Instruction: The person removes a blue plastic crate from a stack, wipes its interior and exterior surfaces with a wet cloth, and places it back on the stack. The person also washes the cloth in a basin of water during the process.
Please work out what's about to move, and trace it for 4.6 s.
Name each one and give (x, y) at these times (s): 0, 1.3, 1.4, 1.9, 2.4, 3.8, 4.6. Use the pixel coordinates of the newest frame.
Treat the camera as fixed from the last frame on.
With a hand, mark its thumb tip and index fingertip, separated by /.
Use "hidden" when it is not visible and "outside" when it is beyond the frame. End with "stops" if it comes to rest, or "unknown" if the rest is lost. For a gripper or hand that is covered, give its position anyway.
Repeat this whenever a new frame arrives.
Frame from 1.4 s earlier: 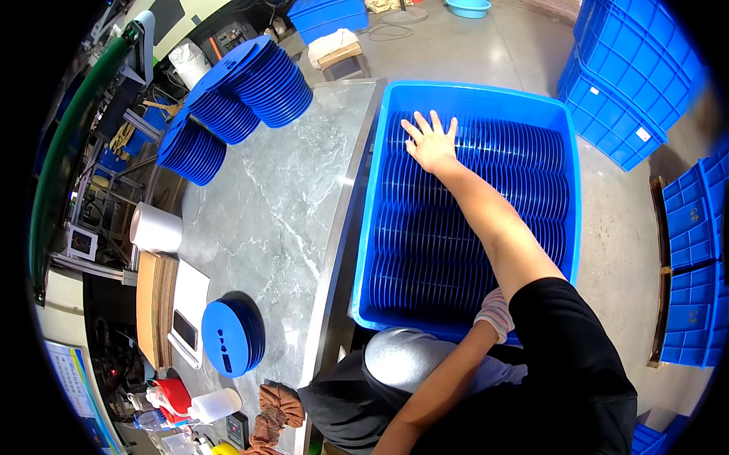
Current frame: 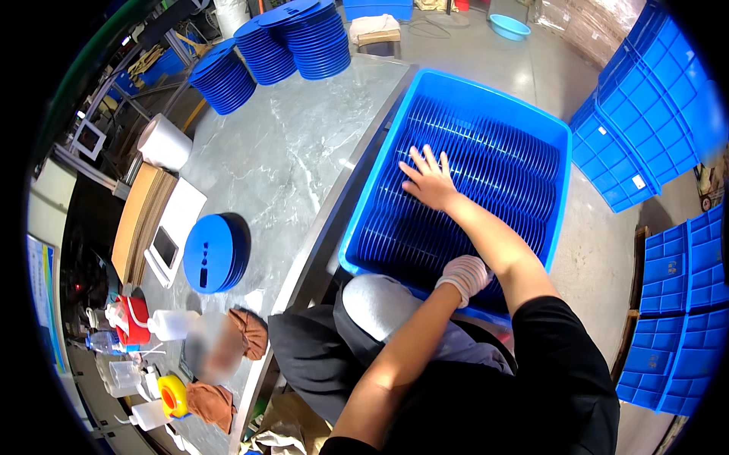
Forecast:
blue plastic crate filled with reels: (461, 196) (468, 197) (469, 198) (476, 201) (498, 199) (506, 197) (506, 197)
left hand: (492, 267)/(477, 275) (379, 233)/(344, 239) (379, 233)/(345, 237) (351, 246)/(324, 247) (367, 243)/(348, 241) (386, 229)/(379, 225) (409, 226)/(400, 218)
right hand: (407, 185)/(404, 161) (539, 283)/(535, 276) (536, 282)/(535, 277) (540, 279)/(548, 275) (563, 192)/(578, 174) (522, 254)/(526, 220) (447, 197)/(468, 170)

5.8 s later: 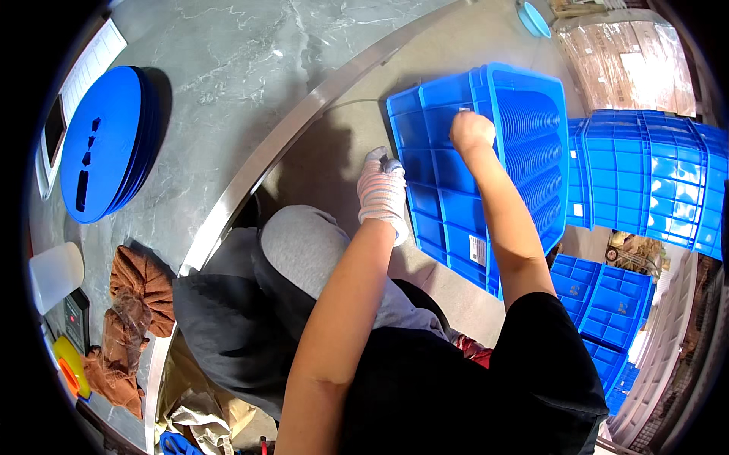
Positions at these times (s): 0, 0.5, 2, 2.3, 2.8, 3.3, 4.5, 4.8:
left hand: (391, 163)/(385, 153) (394, 164)/(387, 153) (393, 164)/(391, 158) (397, 162)/(395, 158) (399, 164)/(398, 160) (399, 167)/(397, 161) (411, 171)/(410, 166) (411, 174)/(409, 168)
right hand: (458, 124)/(465, 118) (458, 129)/(471, 110) (460, 113)/(453, 110) (458, 112)/(454, 110) (457, 118)/(455, 119) (458, 114)/(457, 114) (456, 110)/(453, 110) (445, 101)/(442, 104)

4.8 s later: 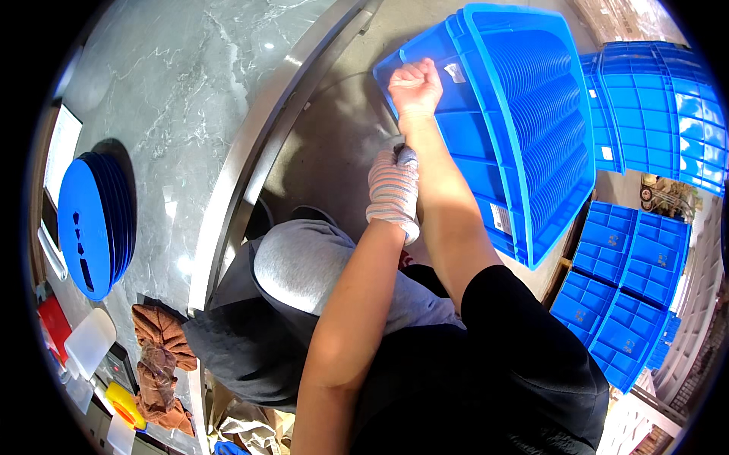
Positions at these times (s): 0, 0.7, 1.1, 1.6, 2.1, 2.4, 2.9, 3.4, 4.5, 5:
left hand: (407, 152)/(405, 145) (429, 162)/(419, 171) (439, 170)/(430, 162) (435, 168)/(426, 160) (432, 168)/(424, 162) (438, 170)/(431, 163) (431, 169)/(424, 160) (422, 166)/(414, 160) (413, 166)/(407, 158) (419, 169)/(410, 162)
right hand: (432, 60)/(429, 63) (391, 95)/(380, 100) (437, 126)/(464, 89) (437, 112)/(462, 71) (433, 115)/(446, 74) (444, 124)/(472, 83) (441, 117)/(453, 75) (435, 120)/(450, 79) (452, 120)/(459, 77) (427, 112)/(455, 75)

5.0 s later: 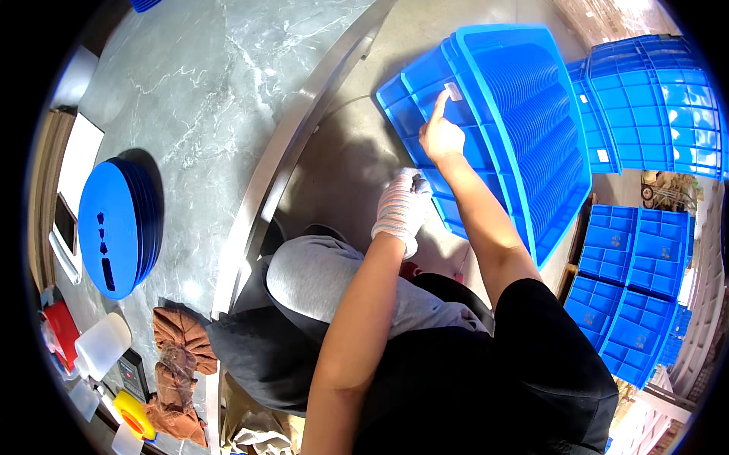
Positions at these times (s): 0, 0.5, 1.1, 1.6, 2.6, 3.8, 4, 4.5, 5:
left hand: (423, 181)/(415, 176) (420, 177)/(415, 171) (401, 184)/(397, 177) (371, 191)/(369, 183) (366, 193)/(365, 193) (384, 195)/(375, 187) (403, 191)/(394, 186) (427, 199)/(424, 186) (427, 197)/(425, 182)
right hand: (428, 129)/(450, 94) (430, 145)/(445, 107) (429, 141)/(445, 101) (450, 150)/(459, 114) (484, 224)/(483, 219) (475, 199)/(476, 195) (480, 119)/(513, 88) (461, 91)/(456, 44) (461, 88)/(454, 42)

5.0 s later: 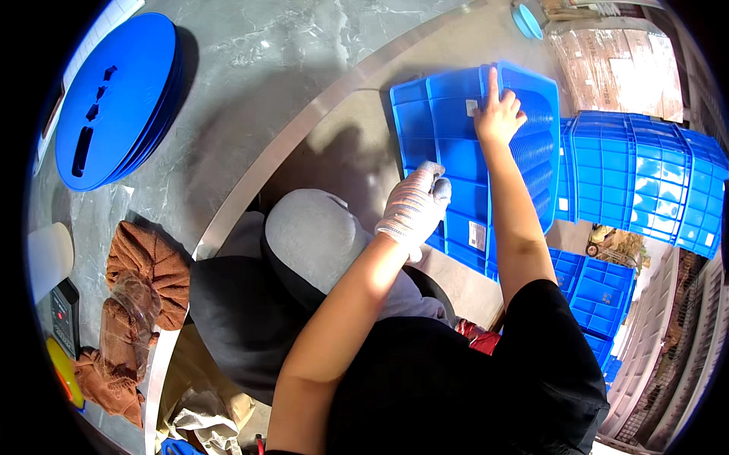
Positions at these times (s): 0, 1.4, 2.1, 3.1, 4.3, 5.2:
left hand: (443, 186)/(444, 173) (398, 168)/(397, 166) (388, 179)/(380, 170) (411, 176)/(413, 167) (371, 385)/(361, 382) (366, 431)/(345, 435)
right hand: (479, 109)/(492, 70) (489, 161)/(511, 135) (491, 179)/(499, 179) (481, 203)/(502, 181) (383, 369)/(352, 383) (407, 339)/(394, 333)

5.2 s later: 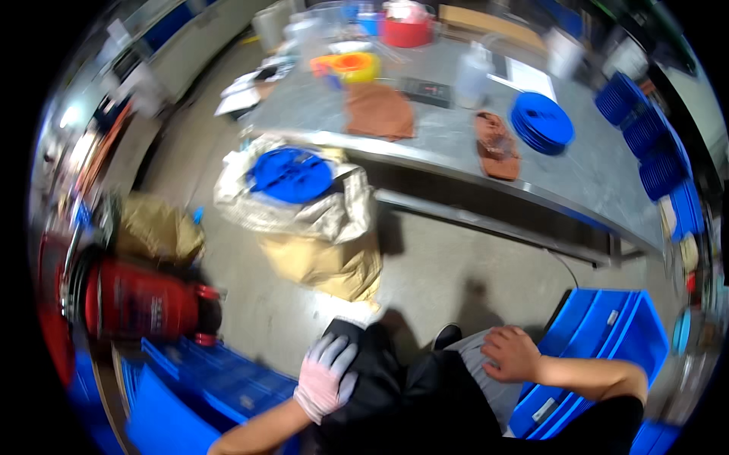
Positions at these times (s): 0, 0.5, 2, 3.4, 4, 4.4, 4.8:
left hand: (355, 377)/(354, 349) (369, 338)/(379, 322) outside unknown
right hand: (487, 365)/(487, 351) (477, 370)/(475, 358) outside unknown

